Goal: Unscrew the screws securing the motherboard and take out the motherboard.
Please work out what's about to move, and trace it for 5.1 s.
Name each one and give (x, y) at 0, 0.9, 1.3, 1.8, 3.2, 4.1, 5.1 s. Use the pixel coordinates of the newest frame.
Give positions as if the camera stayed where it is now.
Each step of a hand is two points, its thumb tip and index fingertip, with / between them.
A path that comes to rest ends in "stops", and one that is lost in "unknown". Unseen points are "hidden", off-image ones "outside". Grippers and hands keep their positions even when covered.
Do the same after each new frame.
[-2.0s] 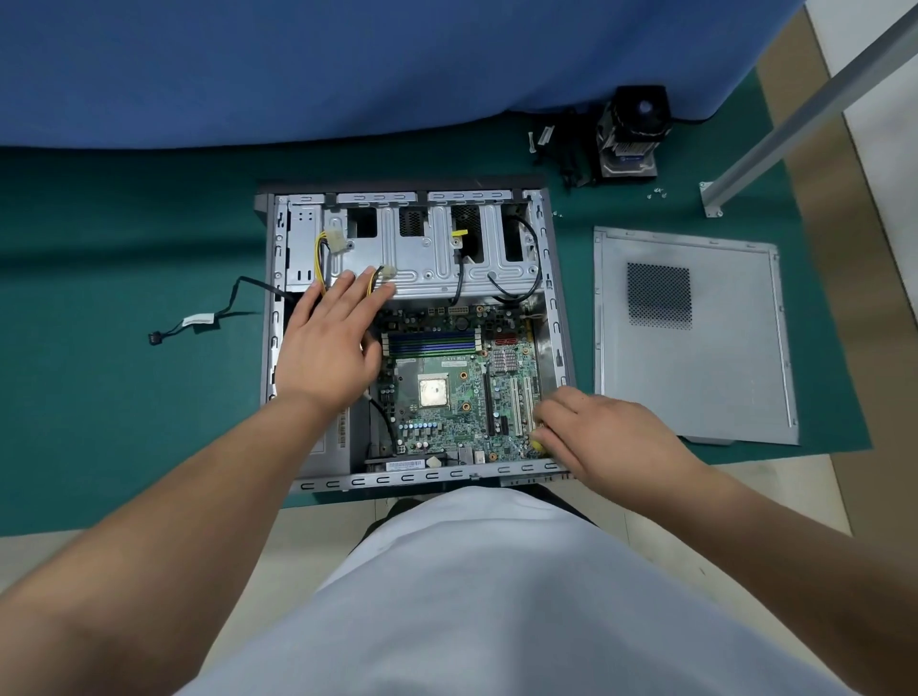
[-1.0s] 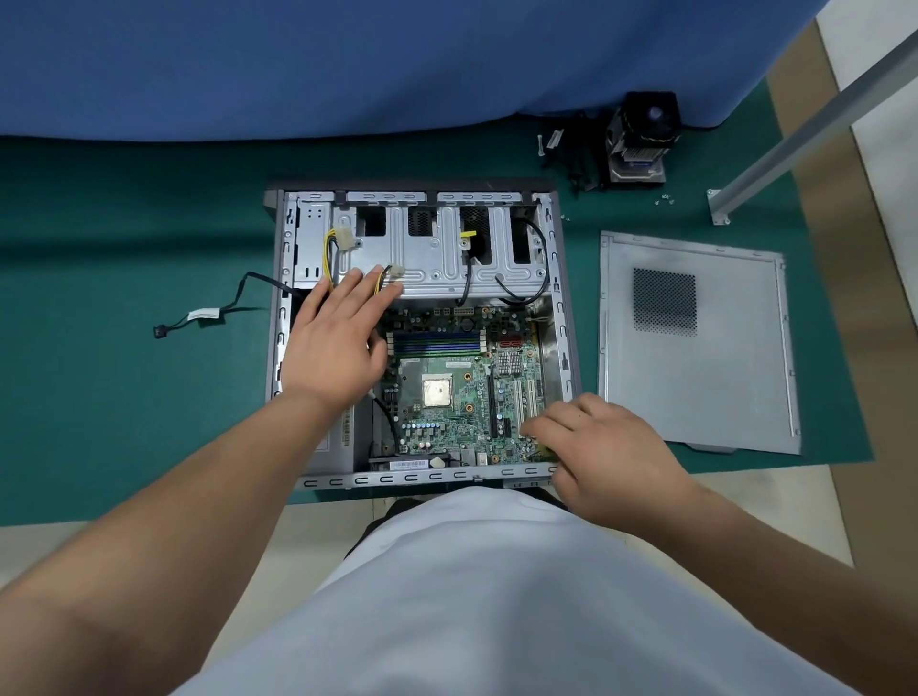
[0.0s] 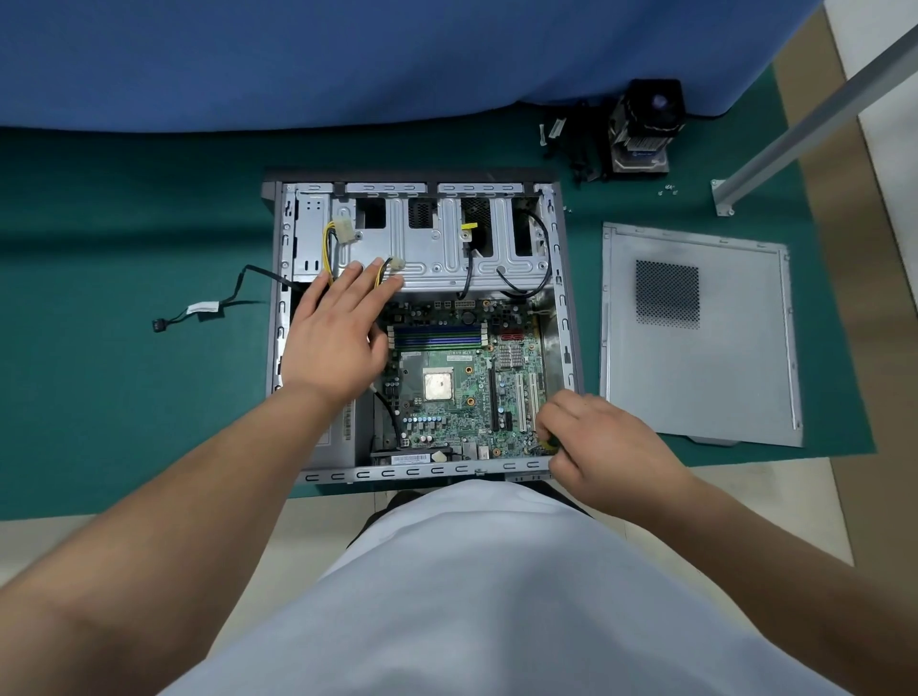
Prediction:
green and yellow screwdriver: (549, 438) (554, 428) (577, 369) (591, 338) (584, 272) (625, 228) (613, 216)
small silver screw: hidden hidden (497, 390) (477, 347) (542, 293) hidden (579, 187)
left hand: (375, 325)/(392, 272) (381, 325)/(394, 274) (414, 340)/(430, 319) (464, 348)/(474, 346) (547, 294)/(539, 275) (491, 213)/(476, 163) (490, 220)/(475, 165)
right hand: (561, 451)/(542, 434) (567, 434)/(556, 424) (593, 376)/(590, 359) (624, 344)/(619, 321) (545, 290)/(549, 279) (599, 207)/(598, 209) (592, 178)/(603, 176)

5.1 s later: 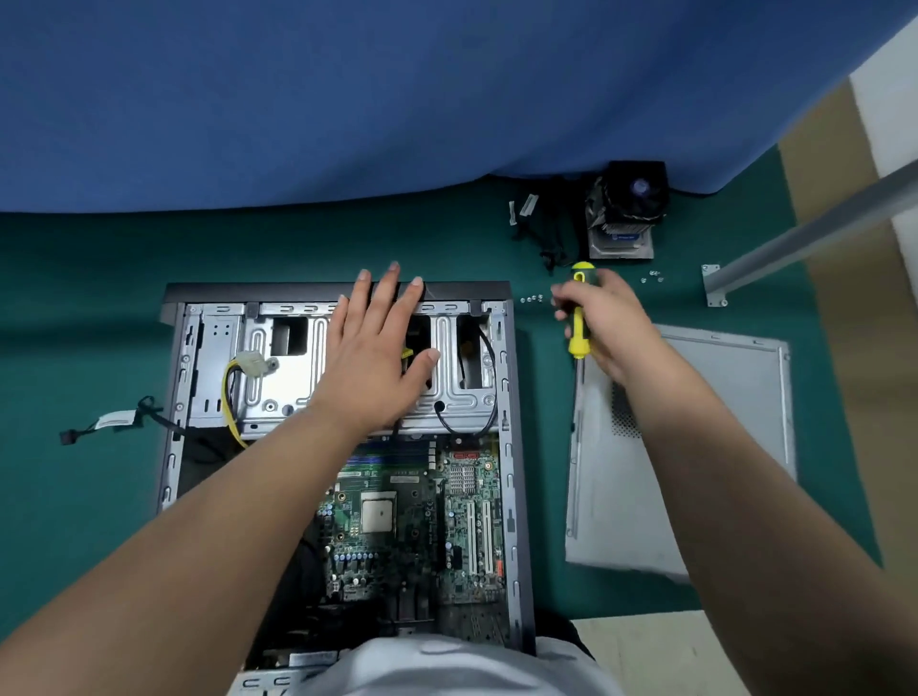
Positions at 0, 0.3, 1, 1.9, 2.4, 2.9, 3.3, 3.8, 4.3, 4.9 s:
green and yellow screwdriver: (579, 333) (553, 372) (389, 472) (323, 470) (307, 465) (306, 466) (292, 461) (291, 466) stops
yellow and black power cable bundle: (229, 405) (229, 405) (242, 372) (270, 385) stops
left hand: (430, 345)/(413, 279) (494, 411)/(500, 369) (292, 471)/(292, 413) (225, 438)/(234, 388) stops
right hand: (554, 290)/(568, 285) (557, 308)/(556, 303) (394, 444)/(419, 435) (327, 485)/(331, 452) (313, 482)/(309, 448) (312, 483)/(311, 449) (276, 470)/(307, 436) (282, 463)/(324, 444) (286, 480)/(309, 440) (290, 472)/(317, 446)

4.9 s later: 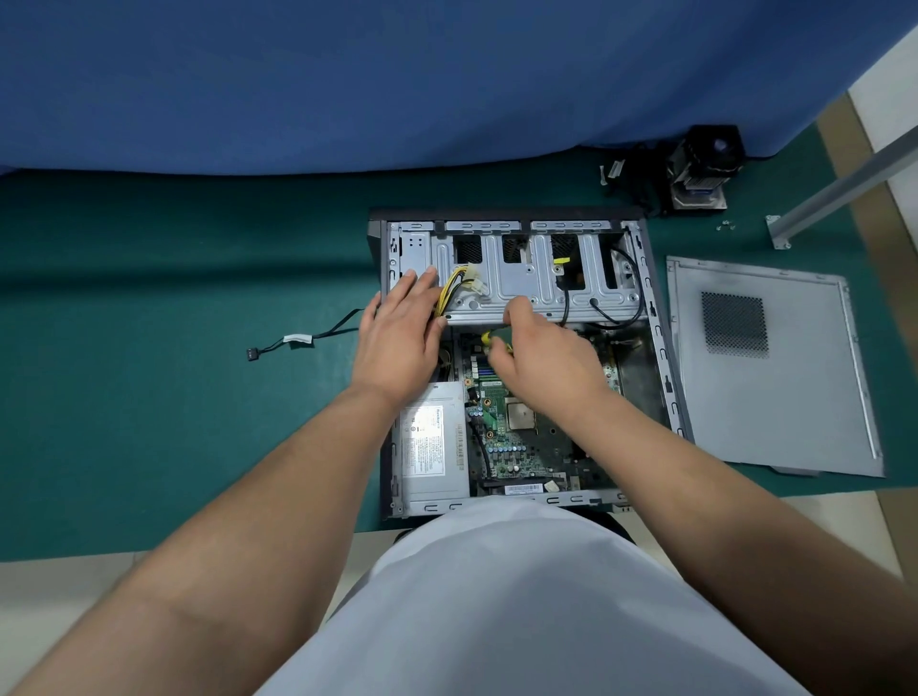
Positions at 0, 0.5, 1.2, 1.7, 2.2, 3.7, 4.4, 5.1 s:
green and yellow screwdriver: (492, 340) (500, 337) (499, 336) (502, 335) (496, 338) (512, 345) (539, 356) (511, 298)
left hand: (434, 318)/(436, 283) (434, 318)/(436, 283) (436, 317)/(436, 281) (436, 317)/(436, 281) (435, 316)/(436, 280) (435, 317)/(436, 282) (440, 324)/(447, 276) (445, 319)/(447, 311)
right hand: (498, 339)/(515, 321) (495, 342)/(514, 313) (505, 338)/(516, 317) (510, 347)/(505, 323) (502, 332)/(510, 317) (544, 369)/(524, 352) (558, 364)/(557, 346) (551, 385)/(553, 371)

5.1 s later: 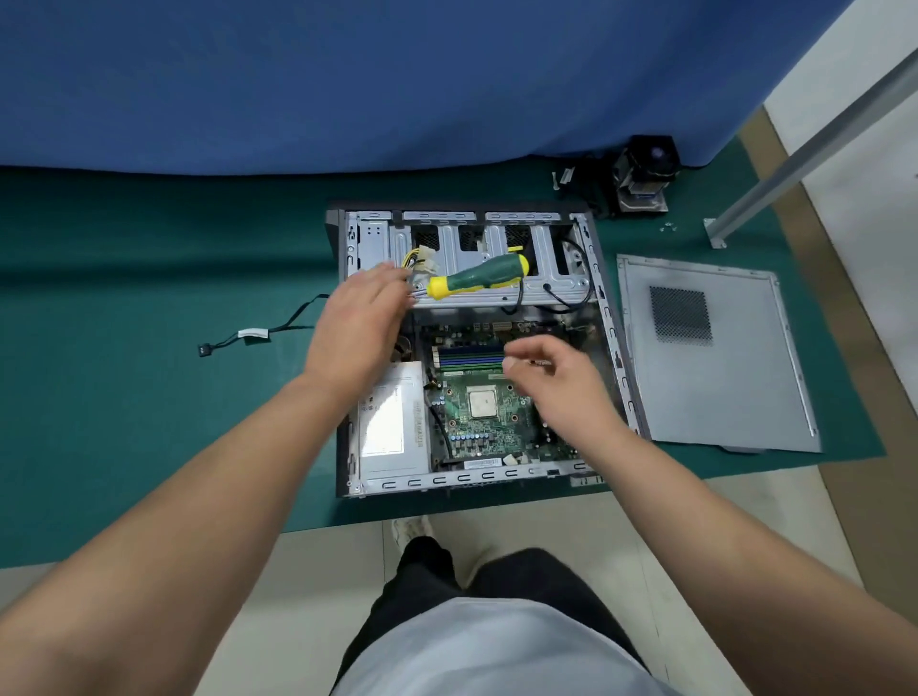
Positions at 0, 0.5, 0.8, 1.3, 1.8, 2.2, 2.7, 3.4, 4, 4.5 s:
right hand: (506, 358)/(508, 346) (451, 343)/(457, 332) (435, 329)/(430, 321) (433, 326)/(429, 321) (434, 326)/(430, 321) (436, 324)/(431, 317) (434, 326)/(431, 320) (436, 324)/(433, 316) (449, 325)/(429, 313) (447, 327)/(431, 312)

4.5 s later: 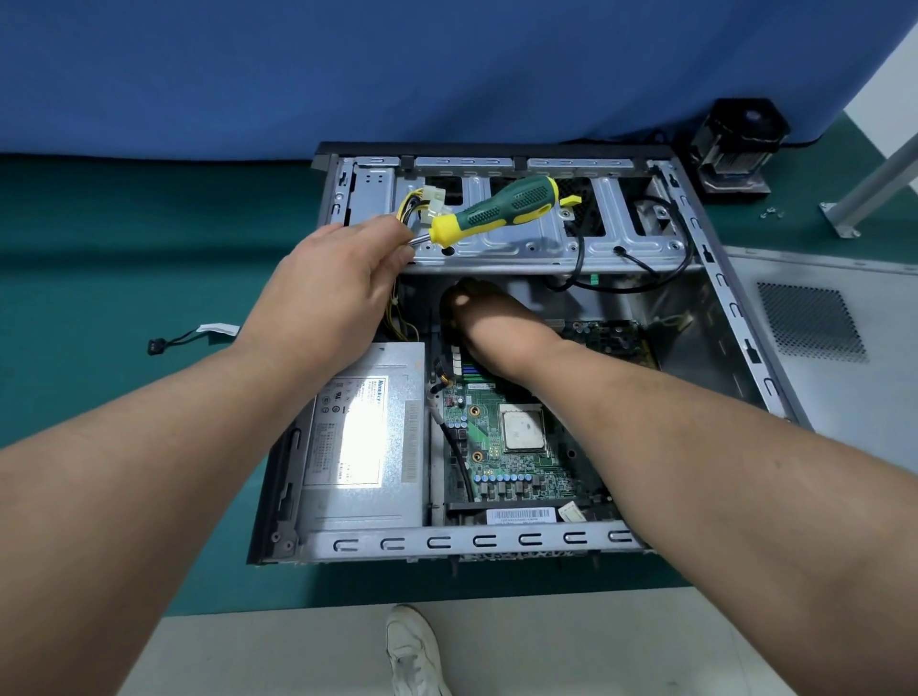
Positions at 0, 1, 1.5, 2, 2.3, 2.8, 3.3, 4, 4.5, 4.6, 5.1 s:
green and yellow screwdriver: (480, 217) (514, 43) outside (694, 7) (672, 39) outside outside outside outside outside (829, 229)
yellow and black power cable bundle: (409, 207) (408, 219) (396, 230) (396, 230) (396, 230) (396, 230) (396, 230) (397, 239) (397, 242) (400, 234) (389, 262)
left hand: (403, 240)/(402, 247) (393, 259)/(409, 252) (547, 180)/(552, 176) (531, 187)/(543, 179) (534, 179)/(540, 177) (533, 181)/(543, 176) (586, 206)/(600, 194) (401, 260)/(383, 245) (400, 246)/(392, 229) (404, 248)/(394, 213) (457, 342)/(436, 349)
right hand: (475, 324)/(455, 307) (666, 288)/(647, 289) (761, 201)/(753, 189) (705, 226)/(696, 225) (681, 228)/(660, 230) (711, 213)/(699, 210) (666, 226)/(666, 219) (701, 240)/(707, 266) (691, 248)/(700, 268) (729, 233)/(720, 252) (701, 356)/(710, 372)

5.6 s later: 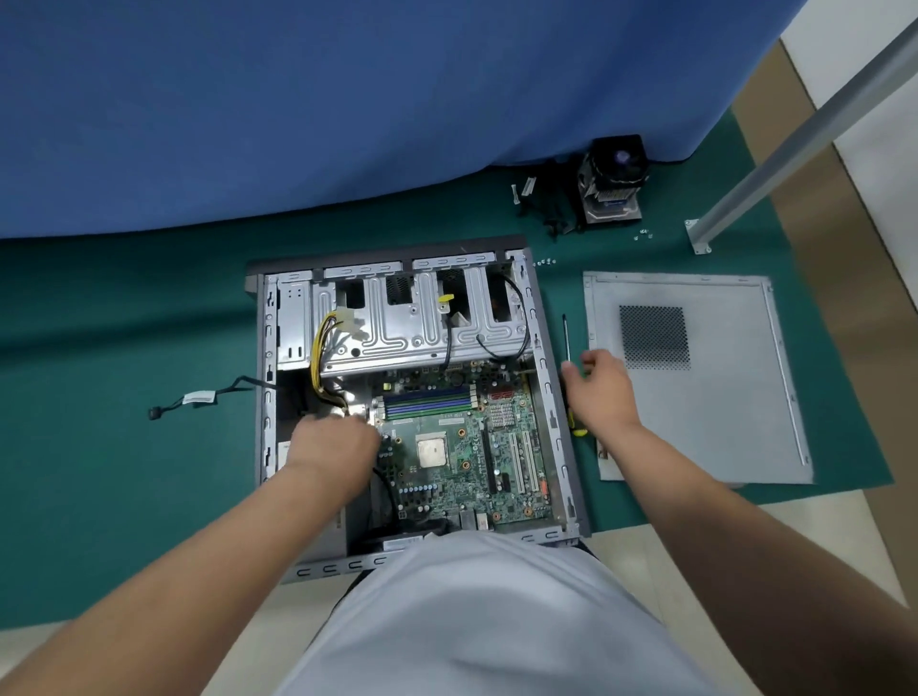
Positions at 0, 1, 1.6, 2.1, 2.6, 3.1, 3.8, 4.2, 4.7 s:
green motherboard: (460, 451) (460, 451) (460, 451) (460, 451) (459, 447) (456, 448) (454, 441) (454, 435) (458, 432)
yellow and black power cable bundle: (318, 360) (318, 360) (318, 360) (318, 360) (318, 360) (318, 360) (318, 360) (318, 360) (325, 331)
left hand: (338, 449)/(352, 448) (373, 545)/(331, 545) (403, 533)/(357, 565) (408, 446)/(416, 440) (430, 454)/(398, 430) (431, 462)/(405, 447) (419, 454)/(423, 439) (417, 442)/(421, 415) (339, 408)/(348, 365)
right hand: (569, 360)/(582, 355) (507, 408)/(516, 358) (511, 411)/(516, 359) (494, 432)/(477, 410) (517, 462)/(517, 450) (525, 465)/(518, 464) (519, 454)/(517, 446) (502, 448)/(496, 429) (466, 512)/(447, 476)

